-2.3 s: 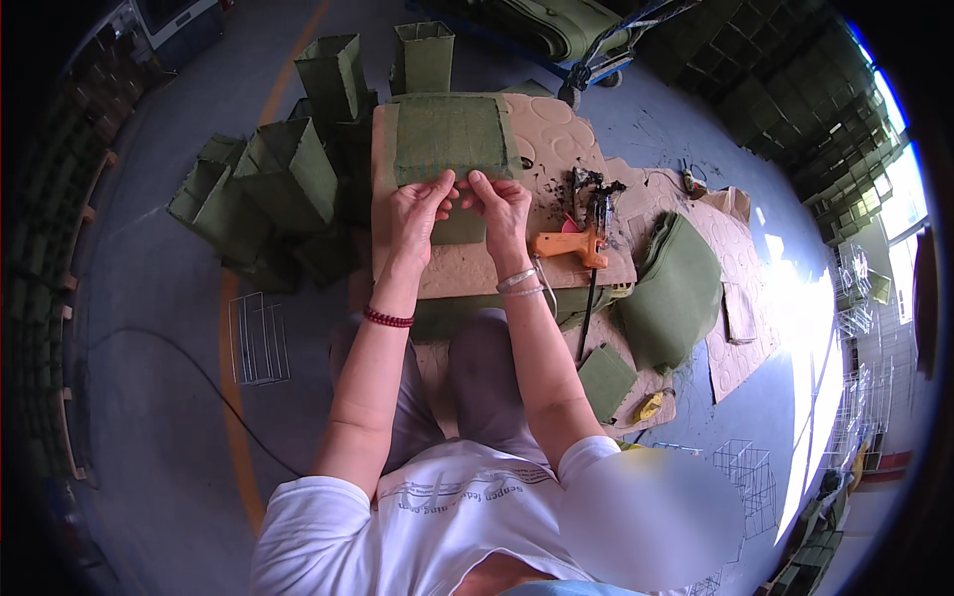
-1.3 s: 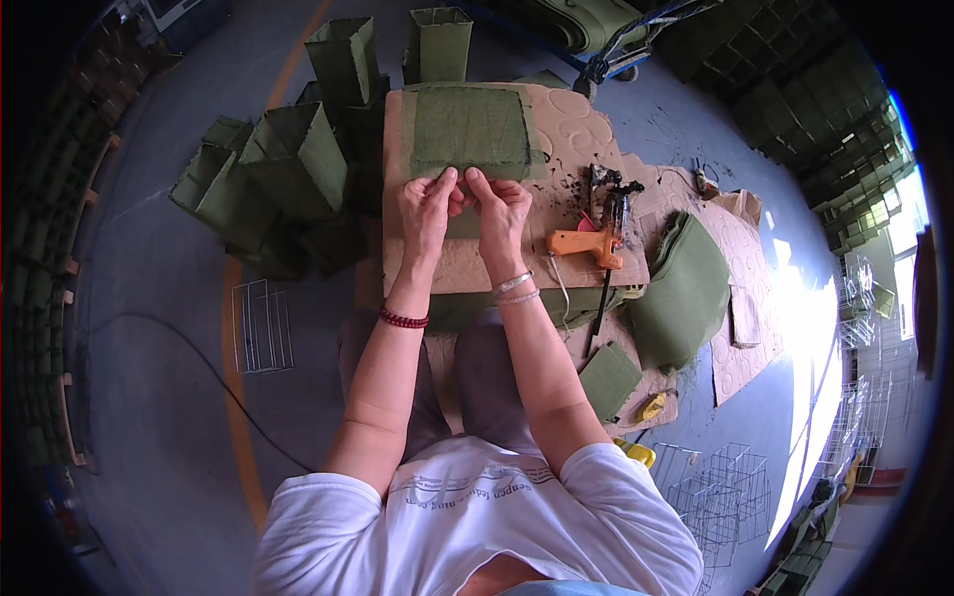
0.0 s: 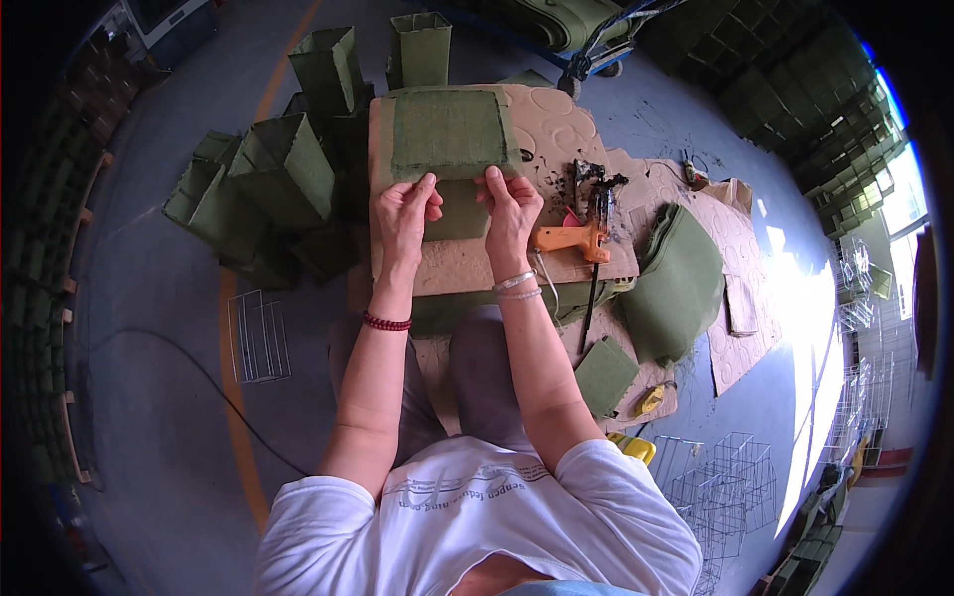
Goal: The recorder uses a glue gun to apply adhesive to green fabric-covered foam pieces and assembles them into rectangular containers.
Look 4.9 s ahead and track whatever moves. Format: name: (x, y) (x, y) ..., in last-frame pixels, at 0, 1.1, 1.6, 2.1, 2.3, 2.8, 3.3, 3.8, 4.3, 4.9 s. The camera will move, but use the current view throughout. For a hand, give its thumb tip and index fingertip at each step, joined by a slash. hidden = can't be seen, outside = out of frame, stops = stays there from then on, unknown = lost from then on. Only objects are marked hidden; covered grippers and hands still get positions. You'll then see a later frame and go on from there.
left hand: (431, 173)/(439, 190) (488, 173)/(492, 186) (481, 179)/(485, 189) (370, 107)/(369, 131) (389, 118)/(382, 139) (389, 124)/(397, 136) (386, 132)/(395, 144) (385, 133)/(394, 146) (386, 134)/(396, 145) (386, 142)/(394, 153)
right hand: (494, 167)/(486, 175) (514, 154)/(508, 166) (505, 156)/(499, 167) (507, 154)/(504, 171) (506, 159)/(501, 175) (518, 138)/(508, 152) (512, 140)/(495, 150) (507, 136)/(493, 143) (513, 131)/(502, 143) (509, 113)/(498, 117)

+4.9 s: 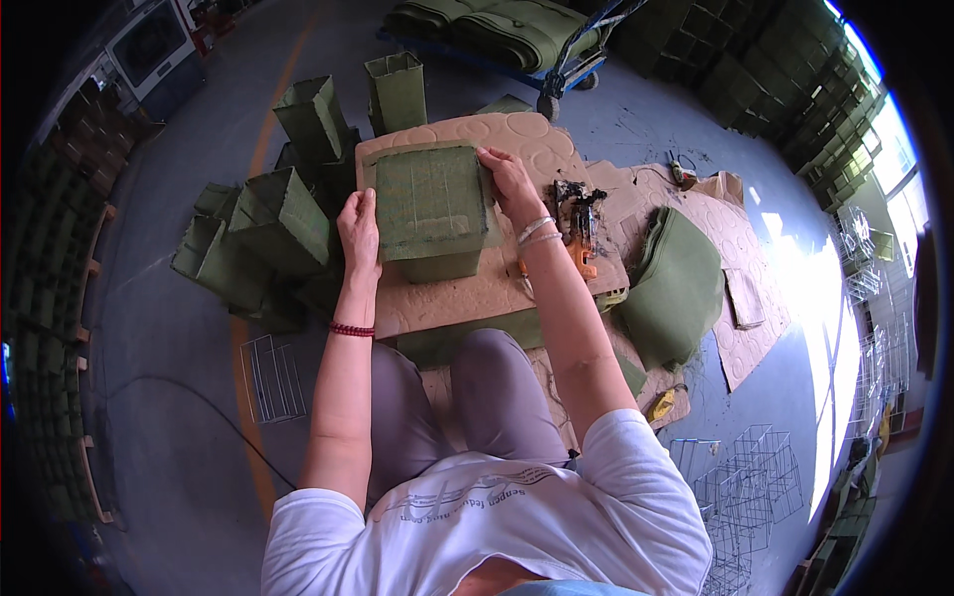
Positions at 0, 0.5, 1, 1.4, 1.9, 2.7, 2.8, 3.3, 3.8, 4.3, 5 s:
right hand: (479, 147)/(470, 152) (496, 157)/(487, 172) (502, 165)/(476, 178) (501, 190)/(485, 212) (512, 188)/(495, 207) (479, 153)/(477, 160) (480, 151)/(478, 160) (497, 166)/(491, 182) (489, 173)/(484, 181) (530, 163)/(504, 168) (485, 119)/(475, 117)

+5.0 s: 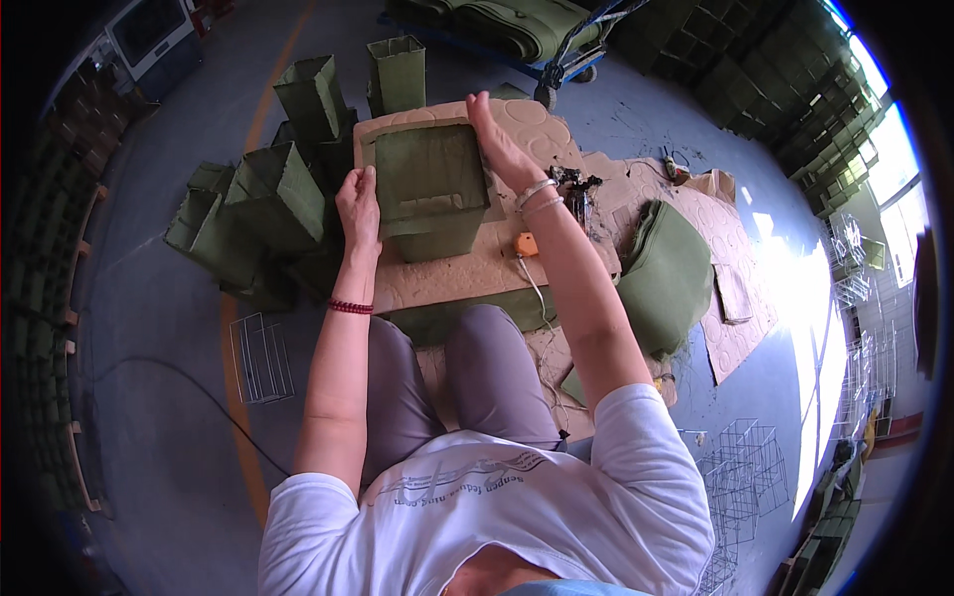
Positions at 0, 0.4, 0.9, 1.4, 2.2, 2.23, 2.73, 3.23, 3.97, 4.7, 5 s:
left hand: (372, 167)/(381, 176) (369, 164)/(377, 175) (370, 160)/(378, 173) (366, 168)/(373, 176) (409, 126)/(380, 115) (411, 128)/(382, 118) (406, 136)/(373, 129) (403, 143)/(369, 138) (379, 145)/(379, 158) (382, 112)/(377, 111) (384, 126)/(390, 127)
right hand: (493, 99)/(482, 98) (506, 134)/(495, 122) (511, 168)/(494, 150) (557, 156)/(522, 147) (494, 151)/(477, 164) (492, 153)/(477, 164) (494, 180)/(480, 193) (478, 135)/(496, 123) (474, 131)/(482, 111) (485, 121)/(481, 114) (532, 148)/(512, 143)

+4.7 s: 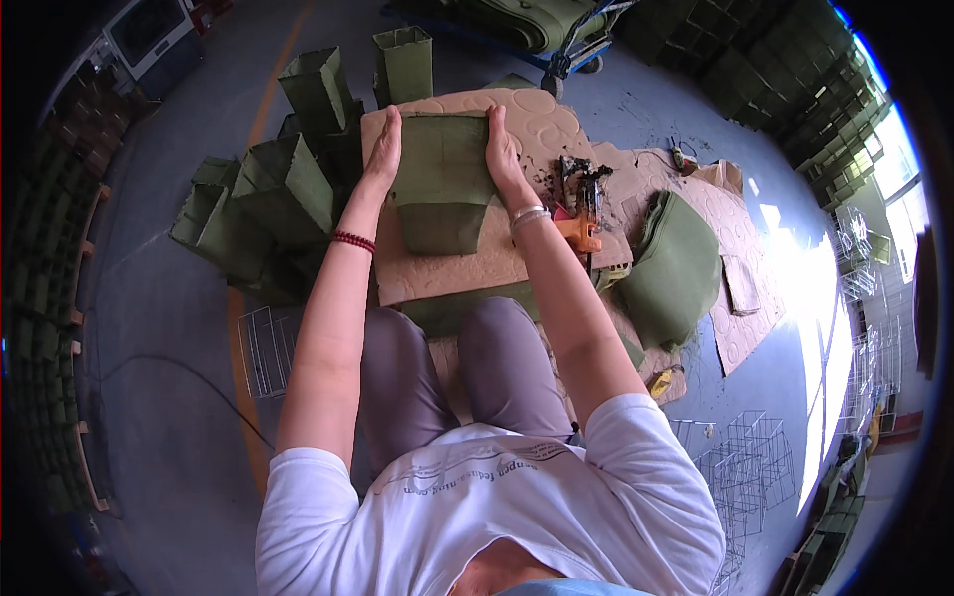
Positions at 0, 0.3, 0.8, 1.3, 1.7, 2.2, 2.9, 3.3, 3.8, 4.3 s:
orange hot glue gun: (583, 229) (583, 229) (583, 229) (576, 227) (591, 239) (593, 248) (540, 257) (487, 260) stops
left hand: (394, 104)/(388, 103) (396, 117)/(402, 119) (397, 140)/(357, 119) (427, 199)/(434, 165) (444, 186)/(444, 154) (442, 190)/(444, 176) (423, 185)/(430, 166) (408, 181)/(417, 161) stops
right hand: (497, 112)/(493, 105) (545, 139)/(524, 134) (550, 148)/(521, 146) (572, 211)/(558, 222) (568, 240)/(573, 235) (576, 258)/(579, 238) (522, 282)/(521, 251) (466, 287)/(468, 269) (452, 286)/(460, 264) (456, 282)/(461, 272)

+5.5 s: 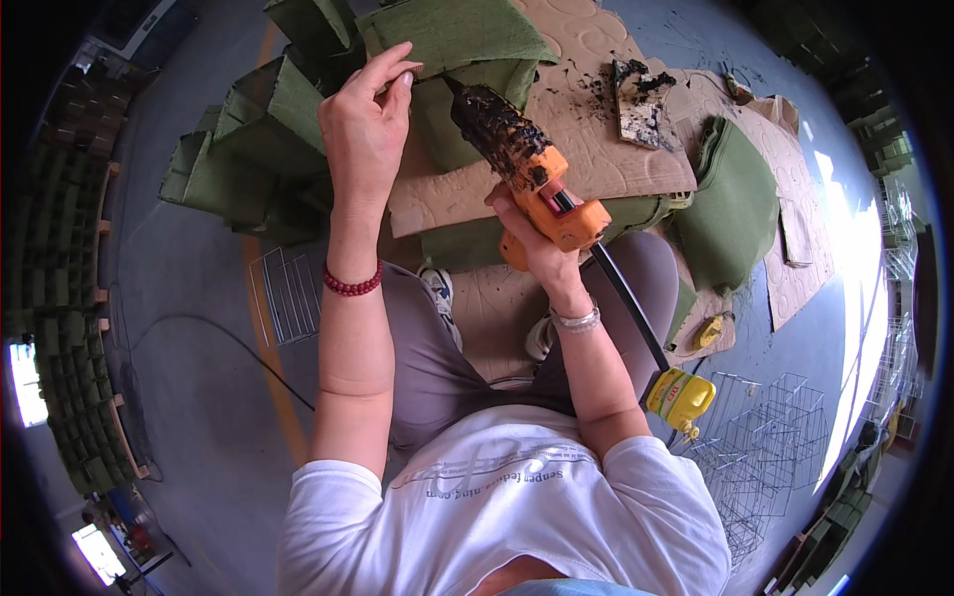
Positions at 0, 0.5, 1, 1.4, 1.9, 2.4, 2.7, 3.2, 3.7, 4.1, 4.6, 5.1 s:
green fabric-covered box: (459, 63) (458, 60) (458, 70) (454, 74) (465, 92) (475, 89) (475, 90) (472, 92) (476, 94) (477, 93) (475, 102) (476, 107)
orange hot glue gun: (537, 171) (542, 170) (564, 169) (581, 160) (607, 155) (621, 146) (625, 141) (618, 143) (614, 146) (611, 148) (593, 153) (597, 154)
left hand: (406, 74)/(407, 46) (407, 72)/(409, 49) (407, 71)/(409, 45) (407, 72)/(407, 46) (442, 64)/(431, 55) (436, 45)/(425, 58) (439, 44)/(430, 62) (439, 41)/(430, 59) stops
right hand: (499, 204)/(501, 192) (501, 203)/(505, 187) (521, 192)/(530, 179) (540, 182)/(546, 165) (564, 169)/(574, 150) (586, 156)/(591, 137) (593, 156)/(591, 146) (586, 156)/(583, 148) (583, 162)/(578, 155) (578, 162)/(576, 153) (557, 171)/(558, 161) (558, 171)/(563, 153)

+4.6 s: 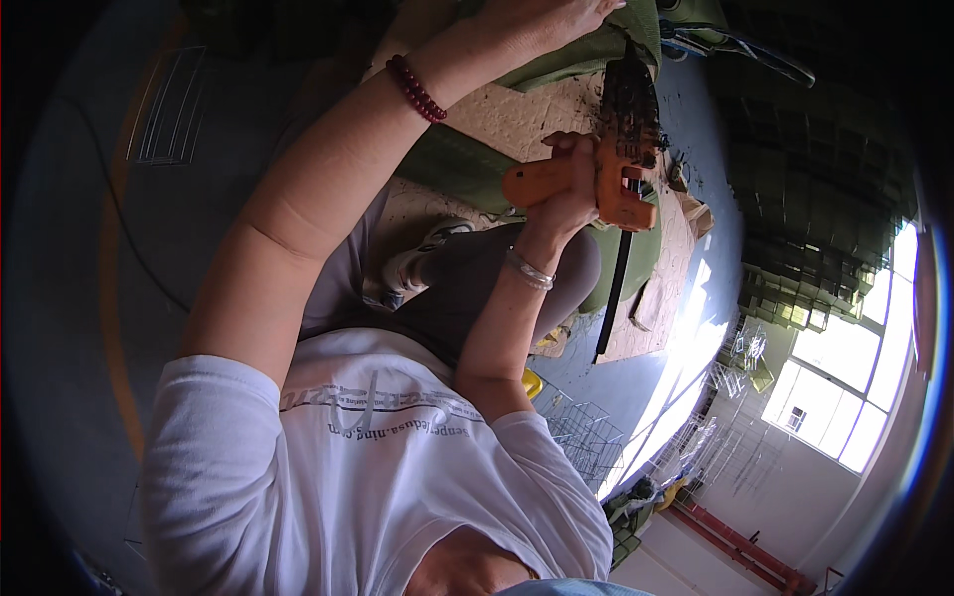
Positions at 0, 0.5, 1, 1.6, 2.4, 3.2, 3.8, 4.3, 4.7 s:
green fabric-covered box: (589, 49) (584, 52) (574, 47) (556, 45) (528, 44) (551, 44) (552, 44) (566, 48) (581, 48)
orange hot glue gun: (623, 155) (623, 157) (620, 154) (608, 148) (573, 131) (607, 153) (621, 155) (645, 164) (665, 165)
right hand: (582, 143)/(589, 136) (583, 144)/(595, 134) (579, 143)/(594, 133) (564, 136)/(582, 123) (524, 122)/(537, 111) (566, 138)/(583, 126) (579, 141)/(597, 130) (610, 150)/(622, 140) (630, 153)/(638, 145)

